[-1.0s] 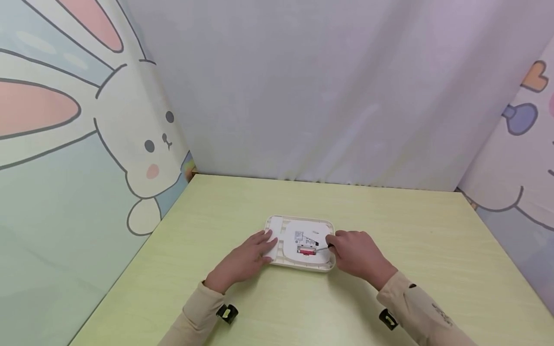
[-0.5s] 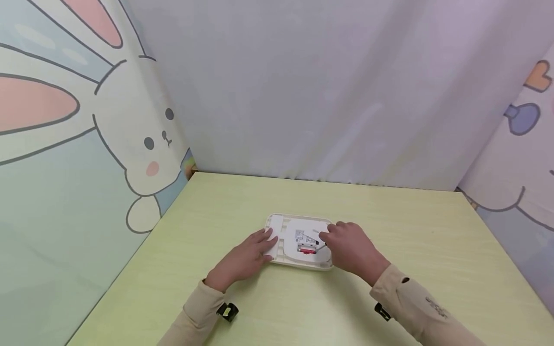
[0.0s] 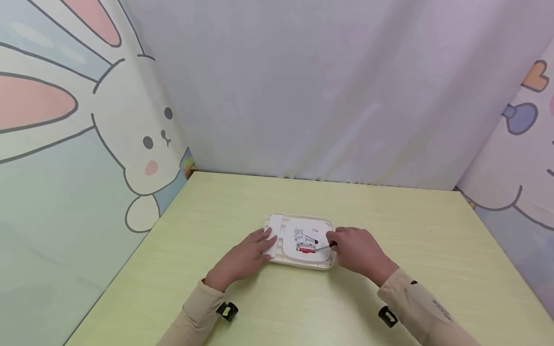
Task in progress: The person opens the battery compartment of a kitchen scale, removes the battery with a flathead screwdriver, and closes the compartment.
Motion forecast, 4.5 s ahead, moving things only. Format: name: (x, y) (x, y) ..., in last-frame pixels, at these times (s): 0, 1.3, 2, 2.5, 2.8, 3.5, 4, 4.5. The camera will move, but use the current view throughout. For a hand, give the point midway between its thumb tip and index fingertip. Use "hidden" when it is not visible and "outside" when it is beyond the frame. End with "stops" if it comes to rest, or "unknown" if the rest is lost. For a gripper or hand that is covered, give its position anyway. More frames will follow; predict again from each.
black-handled flathead screwdriver: (332, 245) (335, 251) (316, 244) (315, 243) (312, 239) hidden hidden hidden
right hand: (337, 251) (339, 258) (315, 255) (314, 253) (313, 247) (304, 242) (284, 244) (280, 247)

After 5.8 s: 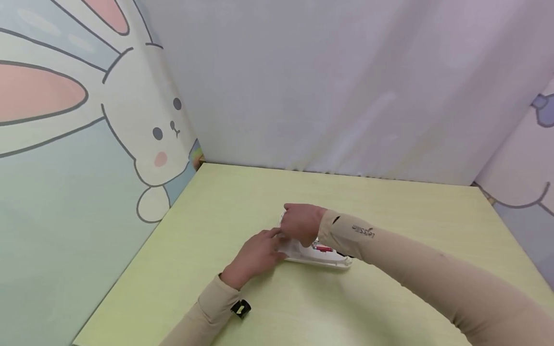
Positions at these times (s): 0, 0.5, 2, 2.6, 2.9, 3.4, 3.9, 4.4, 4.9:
black-handled flathead screwdriver: hidden hidden hidden (326, 226) (348, 264) (349, 269) (353, 269) (389, 248) (398, 253)
red battery: (324, 249) (324, 249) (324, 249) (324, 249) (332, 247) (332, 248) (333, 249) (376, 230) (391, 234)
left hand: (286, 253) (289, 257) (312, 252) stops
right hand: (298, 241) (297, 245) (310, 245) (330, 233) (336, 252) (336, 254) (337, 254) (381, 238) (397, 242)

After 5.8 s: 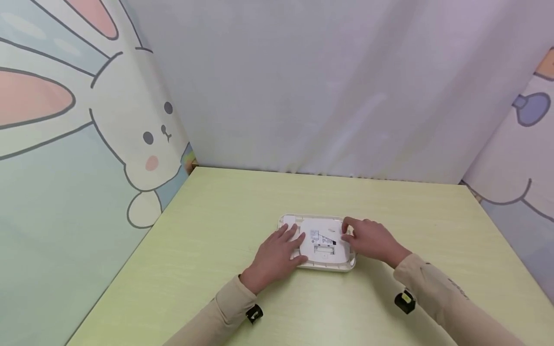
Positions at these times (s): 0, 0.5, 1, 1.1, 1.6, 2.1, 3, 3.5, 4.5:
black-handled flathead screwdriver: (351, 250) (342, 249) (340, 248) (340, 248) (341, 258) (343, 271) (336, 275) (335, 268) (364, 251)
white battery compartment cover: (325, 238) (325, 238) (325, 240) (324, 240) (325, 242) (322, 244) (322, 247) stops
right hand: (346, 239) (335, 236) (333, 237) (334, 238) (330, 243) (333, 251) (326, 254) (326, 252) (359, 258)

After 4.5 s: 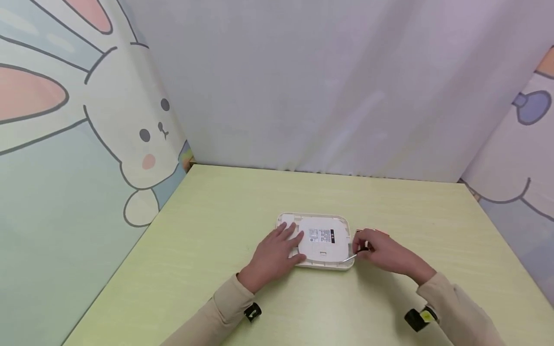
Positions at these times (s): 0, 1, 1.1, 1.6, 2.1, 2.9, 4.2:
white kitchen scale: (314, 241) (314, 241) (314, 241) (315, 241) (314, 242) (322, 219) (314, 238)
black-handled flathead screwdriver: (363, 250) (388, 246) hidden hidden hidden hidden hidden
right hand: (358, 257) (380, 244) (368, 238) (349, 228) (351, 230) (357, 207) (347, 212)

